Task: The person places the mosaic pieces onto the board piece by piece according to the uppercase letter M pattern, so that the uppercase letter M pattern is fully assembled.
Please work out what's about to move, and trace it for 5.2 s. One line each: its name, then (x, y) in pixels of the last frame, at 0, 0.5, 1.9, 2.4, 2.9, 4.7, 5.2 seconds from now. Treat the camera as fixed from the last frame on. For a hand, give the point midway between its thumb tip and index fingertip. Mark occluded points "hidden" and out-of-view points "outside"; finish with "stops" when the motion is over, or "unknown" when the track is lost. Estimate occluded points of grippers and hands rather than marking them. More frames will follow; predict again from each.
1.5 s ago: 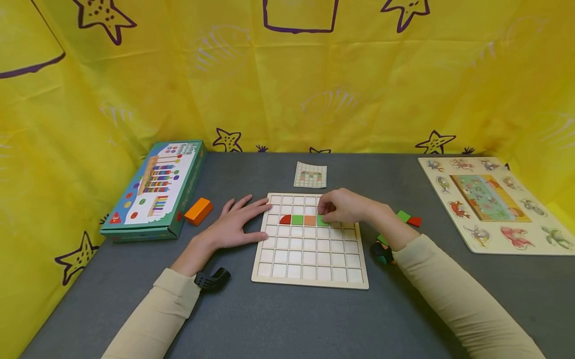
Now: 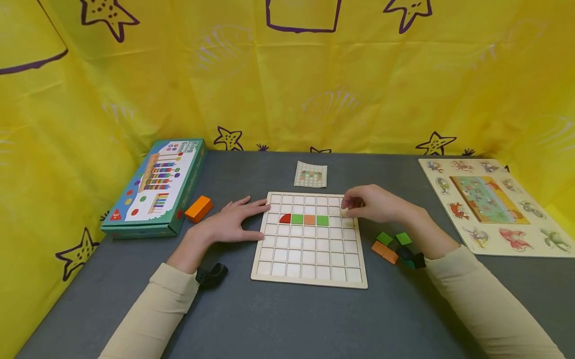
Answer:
red quarter-circle mosaic piece: hidden hidden (413, 221) (414, 222) (414, 220) (341, 214) (337, 215)
right hand: (343, 214) (373, 216) (413, 224) (414, 226) (409, 220) (335, 217) (331, 217)

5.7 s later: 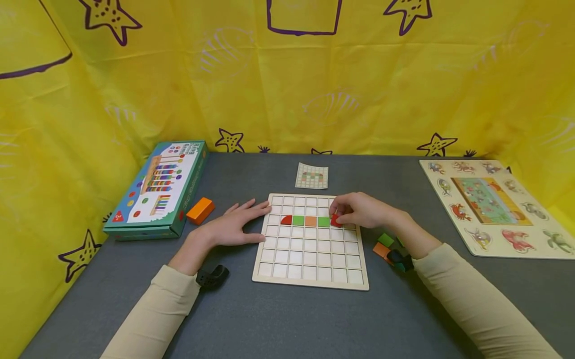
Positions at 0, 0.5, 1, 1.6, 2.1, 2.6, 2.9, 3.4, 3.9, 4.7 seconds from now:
right hand: (332, 221) (332, 221) (332, 223) (333, 225) (339, 220) (359, 221) (369, 223) (381, 227) (385, 227) (390, 234)

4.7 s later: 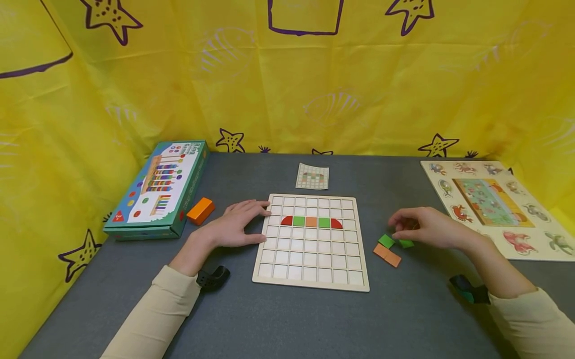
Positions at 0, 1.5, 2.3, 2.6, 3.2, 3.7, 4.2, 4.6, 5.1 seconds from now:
right hand: (391, 235) (391, 248) (382, 247) (381, 248) (385, 247) (385, 246) (386, 246) (386, 244) (384, 240)

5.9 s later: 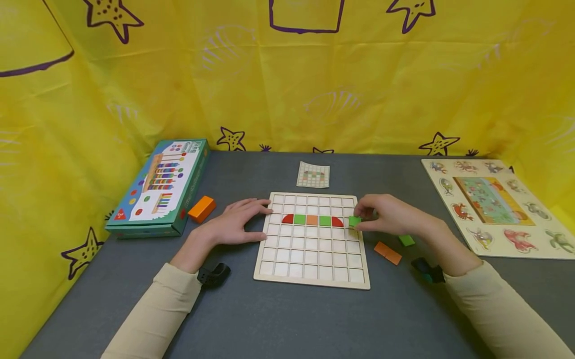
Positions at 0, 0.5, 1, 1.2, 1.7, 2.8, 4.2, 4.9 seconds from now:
green square mosaic piece: (354, 222) (331, 220) (307, 222) (300, 223) (287, 228) stops
right hand: (354, 226) (330, 225) (306, 228) (299, 229) (284, 232) (283, 233) (361, 219) (393, 212)

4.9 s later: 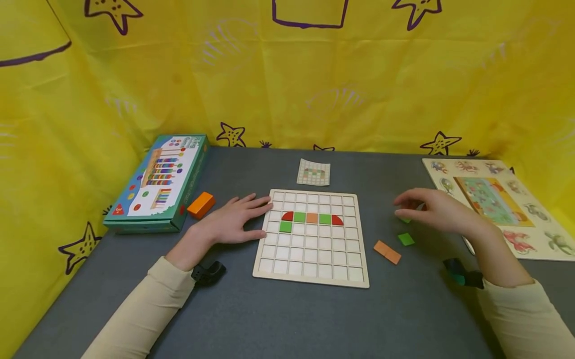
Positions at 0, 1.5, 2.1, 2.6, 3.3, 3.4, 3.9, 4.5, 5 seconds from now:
orange square mosaic piece: (381, 248) (381, 248) (381, 248) (381, 248) (384, 249) (384, 248) (377, 239) (344, 231) (318, 230)
right hand: (394, 212) (400, 237) (400, 240) (380, 249) (385, 251) (384, 251) (375, 241) (341, 231) (316, 230)

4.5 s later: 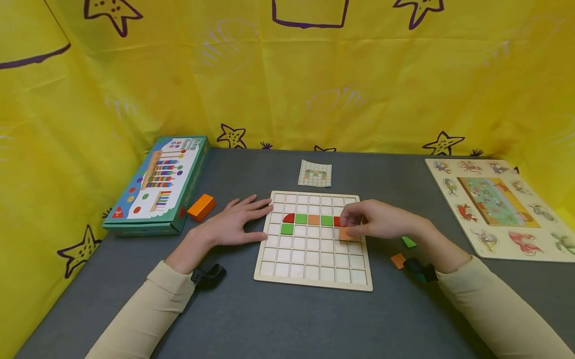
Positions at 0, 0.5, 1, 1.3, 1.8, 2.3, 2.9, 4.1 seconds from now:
orange square mosaic piece: (346, 233) (320, 233) (302, 235) (292, 236) (285, 240) stops
right hand: (343, 233) (318, 232) (299, 233) (289, 233) (282, 237) (282, 241) (288, 234) (346, 217)

